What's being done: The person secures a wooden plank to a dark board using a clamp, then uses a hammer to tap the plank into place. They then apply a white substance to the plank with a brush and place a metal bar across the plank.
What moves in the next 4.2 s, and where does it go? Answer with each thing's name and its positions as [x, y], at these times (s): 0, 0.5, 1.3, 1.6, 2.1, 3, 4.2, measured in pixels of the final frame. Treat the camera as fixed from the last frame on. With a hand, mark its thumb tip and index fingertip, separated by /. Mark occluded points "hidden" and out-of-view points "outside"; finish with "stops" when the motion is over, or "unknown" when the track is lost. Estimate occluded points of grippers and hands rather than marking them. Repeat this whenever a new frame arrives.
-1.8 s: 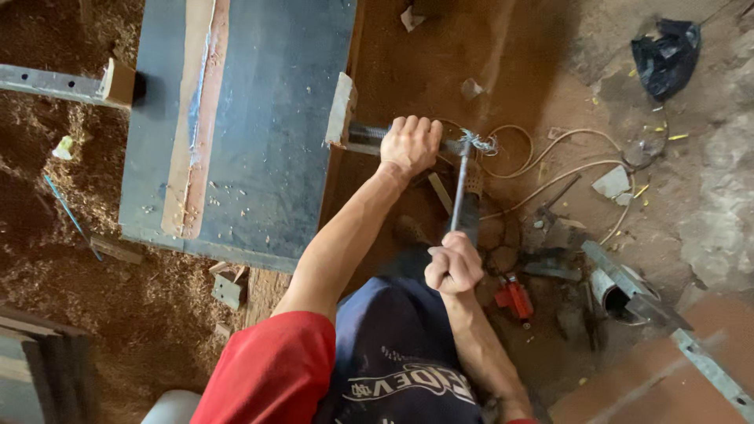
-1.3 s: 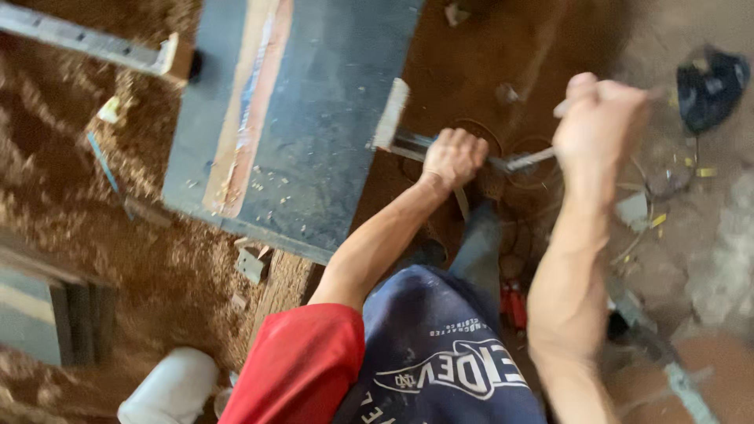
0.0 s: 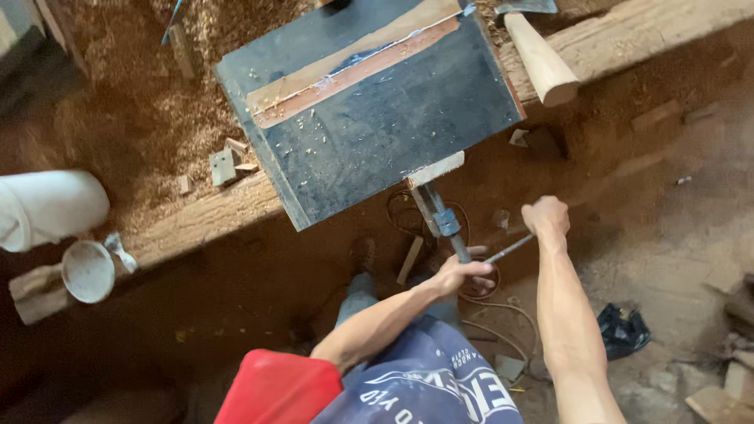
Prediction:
metal bar clamp with blue screw head and crank handle: [447, 221] [458, 233] [452, 239] [460, 243] [426, 242] [417, 249] [453, 222]
left hand: [485, 267]/[485, 251] [495, 265]/[489, 278] [489, 269]/[495, 286] [497, 276]/[496, 286] [463, 273]/[469, 270] [458, 270]/[456, 283] [488, 256]/[478, 266]
right hand: [527, 207]/[535, 207] [479, 226]/[488, 224] [467, 298]/[473, 293] [470, 300]/[473, 306] [371, 359]/[373, 367] [430, 354]/[434, 360] [537, 237]/[539, 239]

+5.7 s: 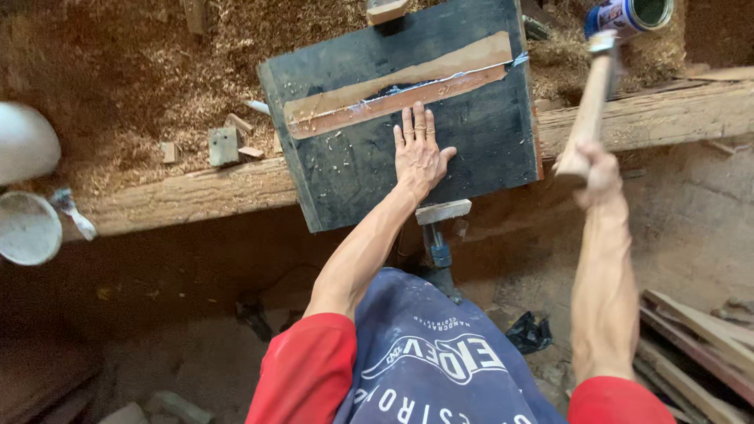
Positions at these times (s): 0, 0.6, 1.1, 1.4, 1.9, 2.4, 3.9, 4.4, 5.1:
hatchet with wooden handle: [591, 106] [534, 122] [495, 133] [504, 126] [485, 145] [590, 99] [522, 121] [493, 115] [478, 116]
left hand: [455, 150]/[426, 109] [451, 149]/[427, 109] [452, 141]/[417, 98] stops
right hand: [581, 142]/[564, 145] [505, 166]/[525, 144] [492, 172]/[511, 151] [493, 172]/[506, 149] [483, 177]/[499, 151] [545, 152]/[562, 131] [505, 164]/[514, 148] [490, 156]/[505, 137] [474, 144]/[487, 121]

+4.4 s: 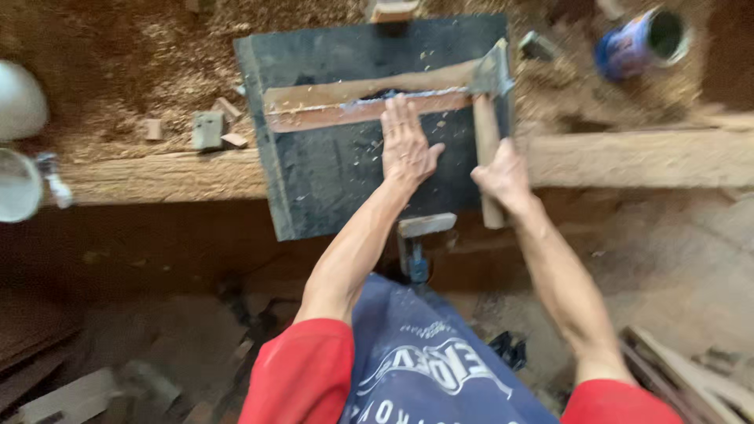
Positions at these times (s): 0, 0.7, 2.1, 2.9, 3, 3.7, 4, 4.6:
metal bar clamp with blue screw head and crank handle: [418, 267] [418, 267] [418, 267] [418, 267] [418, 267] [418, 267] [440, 287] [430, 280]
hatchet with wooden handle: [487, 127] [473, 126] [500, 143] [551, 159] [545, 149] [558, 223] stops
left hand: [443, 146]/[408, 102] [445, 147]/[412, 103] [442, 149]/[413, 97] [439, 145]/[409, 96] [438, 145]/[408, 95] [451, 159]/[419, 107] [464, 176]/[430, 127] [457, 176]/[433, 130]
right hand: [480, 169]/[499, 151] [466, 154]/[483, 133] [482, 189]/[499, 168] [541, 179]/[537, 179] [539, 165]/[533, 166] [456, 303]/[455, 296] [419, 317]/[421, 311] [391, 290]/[412, 306]

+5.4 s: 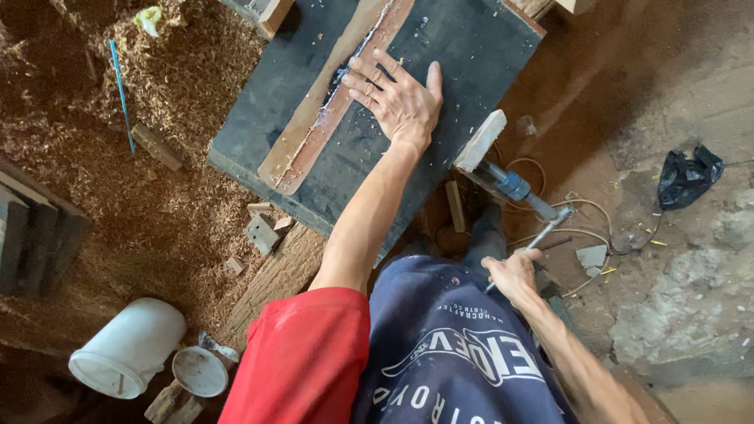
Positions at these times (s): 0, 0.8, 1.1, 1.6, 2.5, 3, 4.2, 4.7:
metal bar clamp with blue screw head and crank handle: [514, 186] [504, 185] [504, 180] [504, 173] [494, 178] [491, 170] [478, 150] [476, 156]
left hand: [434, 66]/[372, 52] [428, 64]/[366, 48] [423, 54]/[371, 36] [499, 147]/[481, 100] [480, 122]/[477, 105] [479, 119]/[485, 100] [497, 166]/[478, 157] [514, 154]/[528, 160]
right hand: [487, 260]/[520, 257] [496, 293]/[533, 260] [488, 276]/[508, 265] [520, 280]/[508, 281] [624, 238]/[591, 258] [690, 144]/[680, 151] [589, 67]/[592, 77] [579, 72]/[585, 83]

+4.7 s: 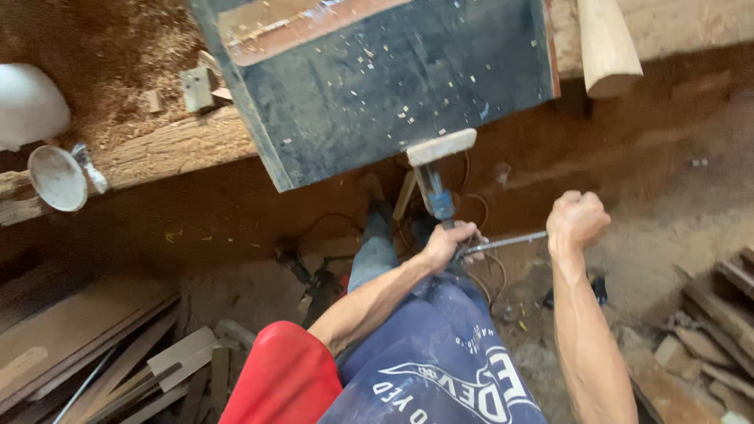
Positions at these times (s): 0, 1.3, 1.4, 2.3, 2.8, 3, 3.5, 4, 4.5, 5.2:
metal bar clamp with blue screw head and crank handle: [441, 204] [446, 208] [447, 208] [463, 215] [434, 229] [425, 235] [412, 239] [411, 238] [411, 238] [419, 233]
left hand: [472, 225]/[480, 238] [471, 224]/[474, 239] [472, 225]/[474, 240] [392, 212]/[398, 164] [398, 190]/[441, 175] [402, 190]/[439, 169] [430, 168]/[451, 131] [433, 165]/[454, 138] [439, 166]/[449, 155] [445, 171]/[454, 159]
right hand: [577, 192]/[575, 205] [526, 186]/[530, 192] [530, 184]/[537, 190] [489, 261]/[484, 253] [368, 324]/[385, 316] [362, 319]/[371, 317] [376, 356]/[365, 342] [345, 338]/[346, 336] [377, 351]/[358, 340] [498, 341]/[472, 351]

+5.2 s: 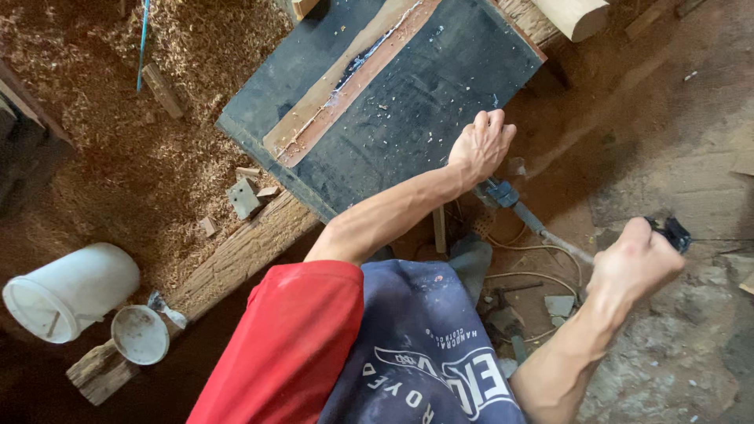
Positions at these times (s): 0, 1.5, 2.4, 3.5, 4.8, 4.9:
metal bar clamp with blue screw head and crank handle: [503, 193] [464, 182] [440, 196] [403, 159] [433, 193] [435, 190]
dark board with a glued wooden strip: [383, 88] [364, 69] [347, 100] [335, 85] [344, 96] [344, 94]
left hand: [494, 141]/[498, 128] [341, 196]/[343, 201] [290, 186]/[296, 186] [292, 183]/[305, 193] [297, 189]/[304, 189] [297, 190]/[303, 190]
right hand: [633, 234]/[616, 254] [456, 194]/[470, 184] [383, 35]/outside [313, 135]/[290, 114] [384, 24]/outside [383, 24]/outside

